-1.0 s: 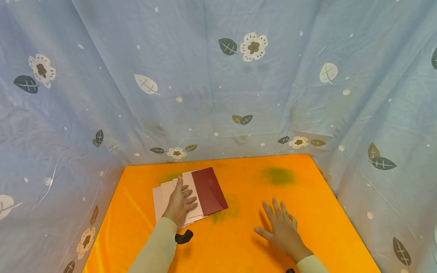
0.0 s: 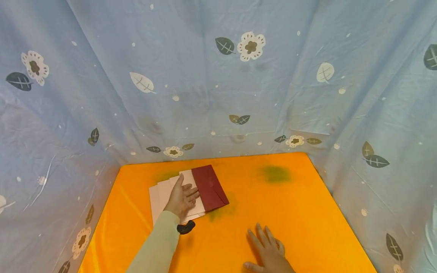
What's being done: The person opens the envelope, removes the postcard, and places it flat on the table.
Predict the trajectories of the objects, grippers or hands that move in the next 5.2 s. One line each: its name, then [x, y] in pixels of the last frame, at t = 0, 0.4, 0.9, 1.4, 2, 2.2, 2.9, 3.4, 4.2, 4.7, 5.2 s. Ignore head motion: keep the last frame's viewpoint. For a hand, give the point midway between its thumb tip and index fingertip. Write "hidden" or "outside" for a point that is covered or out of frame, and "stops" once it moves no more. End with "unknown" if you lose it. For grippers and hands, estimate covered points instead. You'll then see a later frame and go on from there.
dark red envelope: [210, 188] [210, 188] [210, 188] [211, 188] [211, 187] [213, 188] [217, 201] [219, 219] [224, 236] stops
left hand: [188, 180] [192, 180] [200, 182] [200, 184] [199, 183] [200, 184] [204, 196] [207, 212] [212, 230] [210, 230] [211, 221]

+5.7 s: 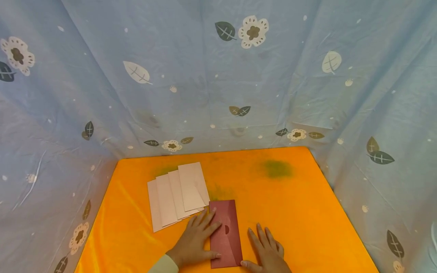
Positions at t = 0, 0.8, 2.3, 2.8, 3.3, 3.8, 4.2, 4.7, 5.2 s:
right hand: [246, 245] [245, 236] [230, 237] [230, 236] [230, 236] [234, 234] [239, 233] [247, 233] [245, 236]

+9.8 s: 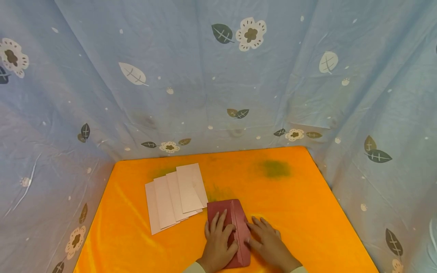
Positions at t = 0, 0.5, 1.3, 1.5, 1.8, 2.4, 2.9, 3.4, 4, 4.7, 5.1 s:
right hand: [247, 232] [252, 218] [250, 217] [250, 218] [251, 216] [248, 213] [244, 214] [237, 217] [234, 221] stops

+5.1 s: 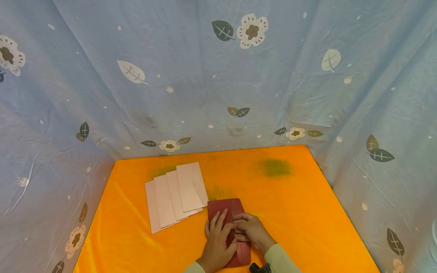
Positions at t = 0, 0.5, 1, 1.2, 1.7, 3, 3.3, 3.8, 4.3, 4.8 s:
green postcard with white text: hidden [234, 221] [235, 229] [236, 230] [239, 230] [253, 220] [258, 218] [263, 218] [270, 217] [274, 215]
right hand: [234, 222] [234, 223] [237, 224] [239, 224] [244, 220] [266, 211] [270, 210] [276, 209] [284, 208] [287, 207]

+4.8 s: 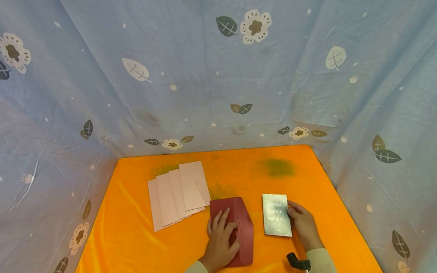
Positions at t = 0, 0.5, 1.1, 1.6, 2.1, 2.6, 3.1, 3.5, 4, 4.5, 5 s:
left hand: [240, 236] [239, 236] [239, 236] [240, 236] [239, 236] [239, 236] [240, 236] [240, 237] [239, 235] [222, 213] [196, 200]
right hand: [290, 207] [292, 206] [295, 204] [298, 204] [273, 207] [245, 230] stops

